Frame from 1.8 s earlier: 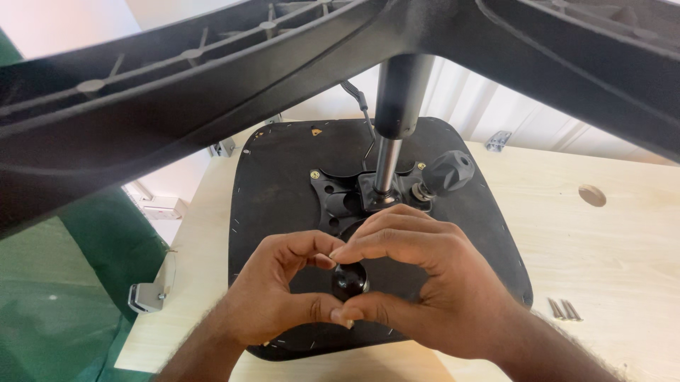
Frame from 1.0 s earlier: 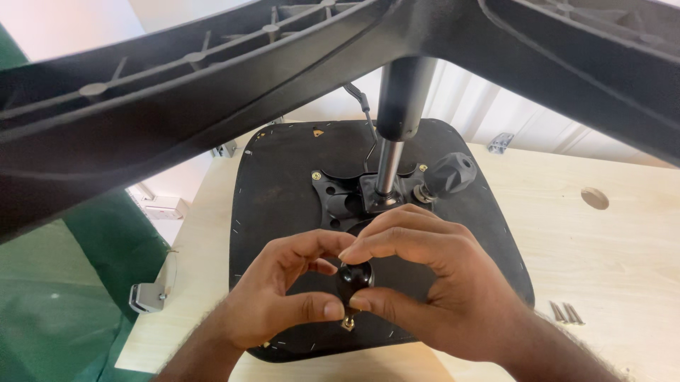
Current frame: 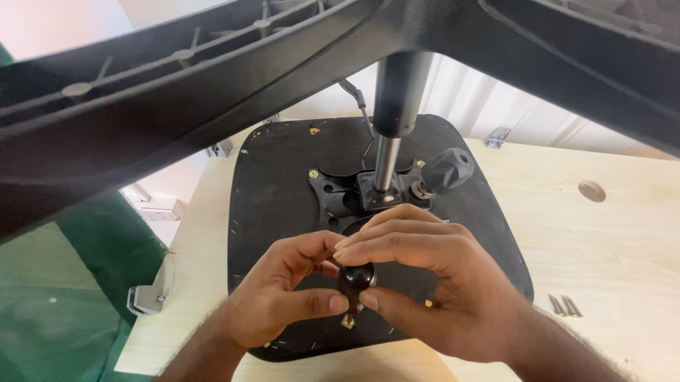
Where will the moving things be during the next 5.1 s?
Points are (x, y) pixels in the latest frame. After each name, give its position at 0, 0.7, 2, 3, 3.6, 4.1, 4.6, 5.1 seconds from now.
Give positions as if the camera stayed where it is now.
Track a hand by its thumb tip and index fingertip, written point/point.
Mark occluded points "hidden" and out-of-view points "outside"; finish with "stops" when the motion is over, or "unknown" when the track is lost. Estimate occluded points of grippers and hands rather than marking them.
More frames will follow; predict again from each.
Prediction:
left hand: (348, 302)/(363, 261) (350, 314)/(358, 264) (352, 317)/(355, 261) (358, 327)/(358, 265) (352, 312)/(370, 268) (357, 325)/(362, 267) (349, 307)/(363, 264) (347, 314)/(364, 258)
right hand: (369, 302)/(339, 256) (342, 321)/(347, 258) (350, 316)/(345, 255) (355, 331)/(357, 268) (369, 312)/(339, 272) (352, 330)/(349, 271) (362, 319)/(344, 255) (351, 318)/(342, 268)

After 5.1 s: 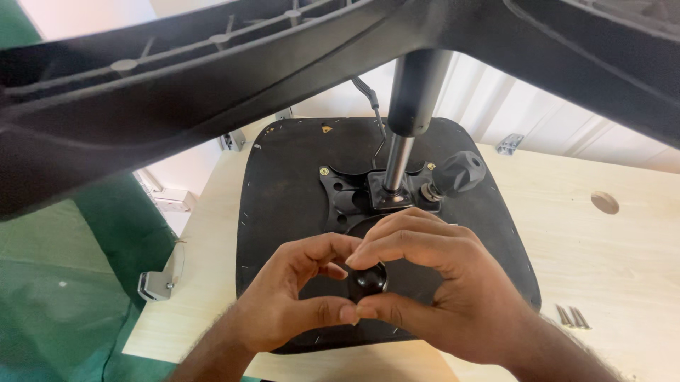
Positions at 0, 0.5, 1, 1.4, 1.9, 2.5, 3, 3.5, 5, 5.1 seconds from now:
black-handled screwdriver: (368, 282) (361, 286) (360, 284) (368, 282) (366, 278) (371, 274) stops
left hand: (356, 312)/(374, 258) (360, 317)/(367, 273) (356, 310)/(372, 271) (368, 324)/(366, 259) (361, 304)/(366, 268) (363, 306)/(374, 240) (376, 302)/(374, 256) (369, 292)/(382, 256) (362, 295)/(378, 242) (365, 304)/(378, 239)
right hand: (361, 316)/(355, 265) (353, 334)/(347, 262) (368, 305)/(346, 260) (360, 319)/(368, 261) (371, 308)/(354, 246) (370, 300)/(364, 251) (371, 306)/(368, 247) (384, 292)/(366, 256) (382, 290)/(366, 252) (379, 295)/(369, 253)

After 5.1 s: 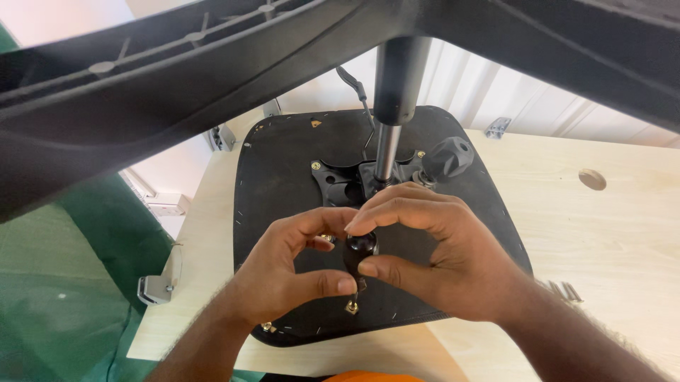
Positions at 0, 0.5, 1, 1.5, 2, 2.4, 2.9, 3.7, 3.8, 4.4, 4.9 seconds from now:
left hand: (353, 284)/(363, 223) (362, 286)/(358, 240) (352, 266)/(363, 236) (363, 296)/(362, 228) (358, 286)/(361, 243) (350, 281)/(368, 237) (367, 305)/(369, 238) (354, 281)/(373, 241) (358, 285)/(374, 233) (363, 284)/(362, 242) (351, 272)/(369, 243)
right hand: (364, 274)/(351, 233) (356, 283)/(352, 231) (371, 262)/(344, 224) (356, 287)/(360, 240) (360, 289)/(355, 228) (363, 280)/(347, 237) (350, 302)/(366, 238) (364, 267)/(341, 229) (360, 271)/(345, 236) (352, 297)/(348, 229) (362, 268)/(341, 231)

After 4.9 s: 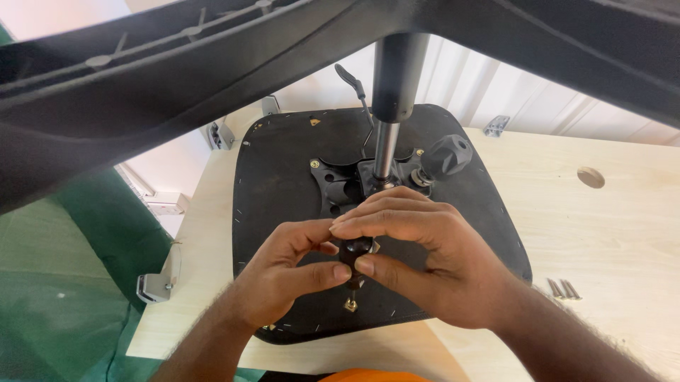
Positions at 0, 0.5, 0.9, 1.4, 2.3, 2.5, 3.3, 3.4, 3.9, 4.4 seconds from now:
left hand: (349, 272)/(367, 242) (363, 299)/(365, 236) (358, 281)/(356, 242) (349, 281)/(366, 238) (354, 286)/(365, 241) (351, 286)/(368, 240) (358, 297)/(358, 250) (357, 295)/(359, 250) (350, 289)/(364, 243) (360, 301)/(353, 244)
right hand: (360, 268)/(339, 231) (350, 295)/(353, 241) (353, 287)/(345, 227) (360, 271)/(342, 237) (365, 280)/(347, 222) (370, 272)/(345, 235) (353, 304)/(349, 236) (355, 301)/(345, 229) (359, 287)/(342, 244) (346, 304)/(358, 243)

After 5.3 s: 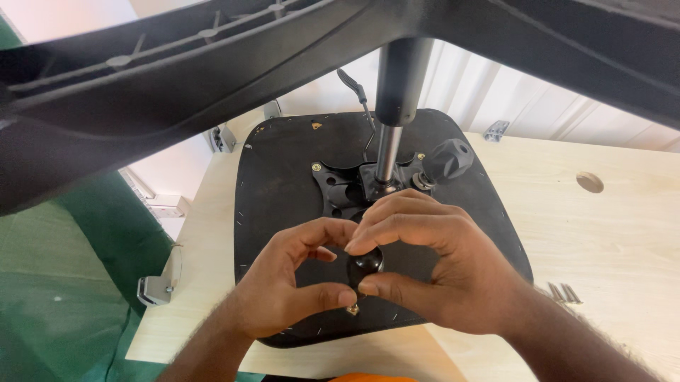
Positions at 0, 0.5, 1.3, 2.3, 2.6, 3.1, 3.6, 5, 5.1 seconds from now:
left hand: (355, 298)/(365, 240) (375, 310)/(366, 251) (365, 305)/(367, 233) (366, 300)/(372, 263) (372, 316)/(365, 234) (381, 290)/(358, 255) (377, 281)/(377, 252) (376, 305)/(383, 247) (391, 311)/(376, 235)
right hand: (367, 296)/(354, 253) (359, 319)/(358, 252) (374, 286)/(355, 248) (368, 292)/(346, 240) (362, 299)/(350, 243) (353, 312)/(361, 218) (370, 317)/(353, 257) (373, 312)/(352, 264) (373, 312)/(355, 266)

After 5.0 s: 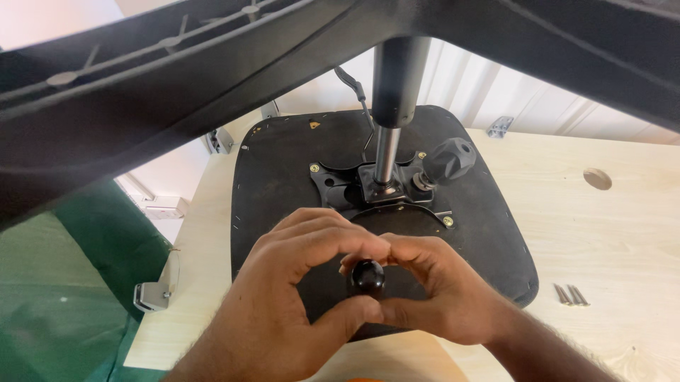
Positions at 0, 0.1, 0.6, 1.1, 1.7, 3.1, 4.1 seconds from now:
left hand: (371, 314)/(378, 254) (387, 320)/(371, 241) (381, 317)/(357, 264) (357, 312)/(363, 263) (390, 328)/(363, 268) (392, 332)/(369, 257) (366, 308)/(383, 262)

